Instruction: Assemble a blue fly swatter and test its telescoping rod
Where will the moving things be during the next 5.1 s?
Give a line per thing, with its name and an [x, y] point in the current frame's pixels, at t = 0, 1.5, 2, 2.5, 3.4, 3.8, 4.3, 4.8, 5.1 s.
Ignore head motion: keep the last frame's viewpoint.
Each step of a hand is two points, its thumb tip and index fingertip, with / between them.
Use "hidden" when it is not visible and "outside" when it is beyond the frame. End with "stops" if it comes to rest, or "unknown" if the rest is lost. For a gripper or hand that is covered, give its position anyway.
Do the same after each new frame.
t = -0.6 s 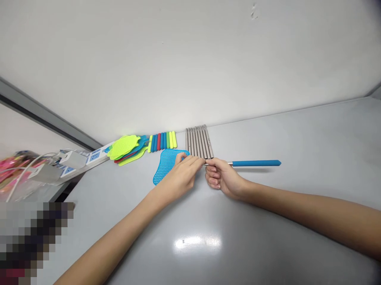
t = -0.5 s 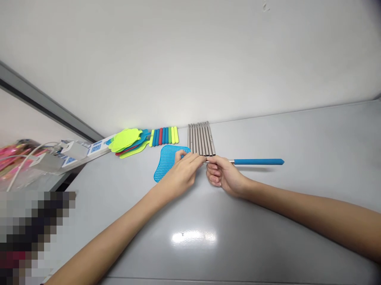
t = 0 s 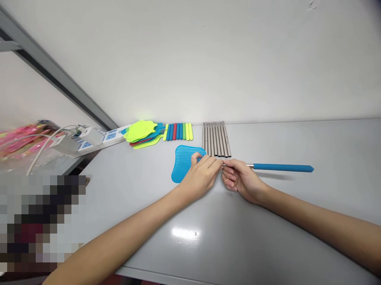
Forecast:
left hand: [216, 169]/[220, 170] [209, 166]/[215, 169] [208, 165]/[213, 169] [203, 164]/[208, 168] [199, 162]/[203, 165] [209, 165]/[208, 166] [219, 174]/[230, 167] [220, 171]/[226, 166] [217, 169]/[224, 166]

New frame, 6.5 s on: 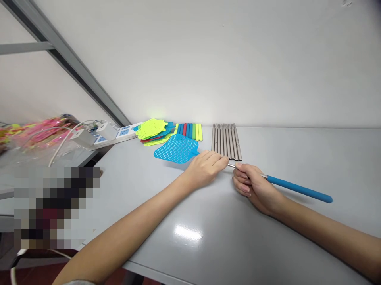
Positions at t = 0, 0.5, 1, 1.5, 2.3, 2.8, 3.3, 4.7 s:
left hand: [216, 163]/[226, 161] [213, 162]/[224, 160] [211, 163]/[223, 162] [224, 168]/[232, 164] [224, 167]/[230, 167] [225, 170]/[227, 172] [227, 170]/[225, 174] [222, 166]/[215, 167]
right hand: [235, 164]/[248, 178] [236, 164]/[248, 178] [236, 163]/[247, 178] [237, 161]/[247, 178] [234, 163]/[244, 185] [233, 168]/[241, 187] [236, 168]/[246, 187] [236, 165]/[249, 184]

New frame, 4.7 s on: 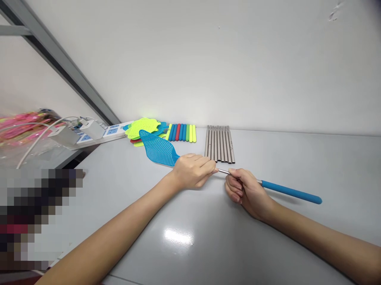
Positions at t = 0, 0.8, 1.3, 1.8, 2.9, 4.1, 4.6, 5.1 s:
blue telescoping fly swatter: [226, 172] [226, 171] [225, 172] [226, 172] [226, 162] [218, 176] [220, 179] [221, 179]
left hand: [216, 169]/[208, 170] [213, 168]/[206, 168] [211, 167]/[204, 168] [211, 167]/[204, 167] [225, 183]/[234, 182] [225, 171]/[217, 187] [228, 176]/[216, 191] [230, 177]/[216, 193]
right hand: [230, 169]/[242, 188] [230, 169]/[242, 187] [230, 169]/[243, 187] [231, 170]/[243, 187] [241, 158]/[244, 181] [235, 166]/[241, 192] [230, 171]/[233, 206] [231, 172]/[233, 208]

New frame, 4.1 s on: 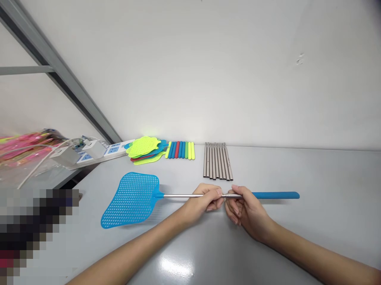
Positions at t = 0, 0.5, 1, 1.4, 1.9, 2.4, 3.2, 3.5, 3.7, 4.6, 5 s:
blue telescoping fly swatter: [218, 196] [219, 200] [220, 199] [217, 195] [219, 195] [219, 195] [219, 193] [219, 193] [219, 192] [219, 190] [219, 187]
left hand: [224, 191]/[217, 208] [227, 197]/[216, 213] [229, 198]/[216, 215] [225, 189]/[218, 212] [222, 186]/[222, 213] [222, 184]/[222, 211] [222, 185]/[219, 208] [222, 184]/[218, 206] [222, 183]/[220, 207] [221, 180]/[220, 202] [226, 197]/[216, 205]
right hand: [234, 185]/[241, 213] [229, 190]/[234, 228] [230, 191]/[234, 231] [225, 191]/[233, 213] [225, 191]/[234, 210] [224, 192]/[230, 208] [225, 189]/[233, 207] [225, 189]/[234, 207] [225, 188]/[235, 206] [228, 186]/[238, 201] [228, 183]/[236, 200]

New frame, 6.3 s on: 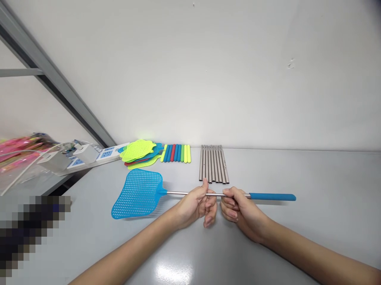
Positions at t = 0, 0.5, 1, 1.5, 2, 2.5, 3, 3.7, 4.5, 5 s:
left hand: [205, 175]/[207, 207] [209, 179]/[201, 203] [207, 178]/[198, 201] [205, 178]/[196, 200] [218, 191]/[212, 210] [218, 192]/[210, 209] [216, 191]/[212, 212] [216, 191]/[211, 213] [216, 190]/[213, 208] [216, 188]/[219, 190]
right hand: [224, 191]/[235, 204] [225, 190]/[235, 203] [226, 190]/[236, 202] [225, 188]/[235, 202] [222, 189]/[226, 212] [223, 186]/[226, 209] [222, 186]/[225, 209] [222, 185]/[225, 211] [222, 186]/[222, 209] [222, 184]/[223, 206]

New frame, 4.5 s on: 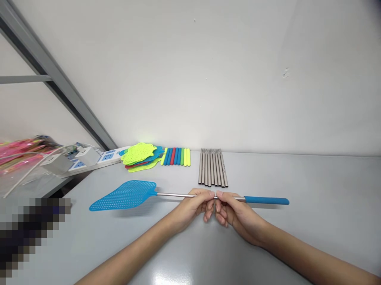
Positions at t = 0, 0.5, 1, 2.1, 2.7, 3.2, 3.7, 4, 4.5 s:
left hand: [215, 193]/[212, 211] [215, 191]/[218, 193] [216, 192]/[220, 194] [215, 193]/[221, 190] [215, 193]/[218, 197] [216, 195]/[217, 201] [213, 191]/[207, 179] [214, 191]/[210, 178] [216, 197]/[216, 181]
right hand: [220, 189]/[220, 212] [221, 187]/[222, 209] [221, 189]/[218, 200] [219, 186]/[216, 195] [219, 188]/[218, 198] [219, 188]/[218, 200] [225, 188]/[223, 182] [225, 188]/[220, 186] [224, 188]/[220, 195]

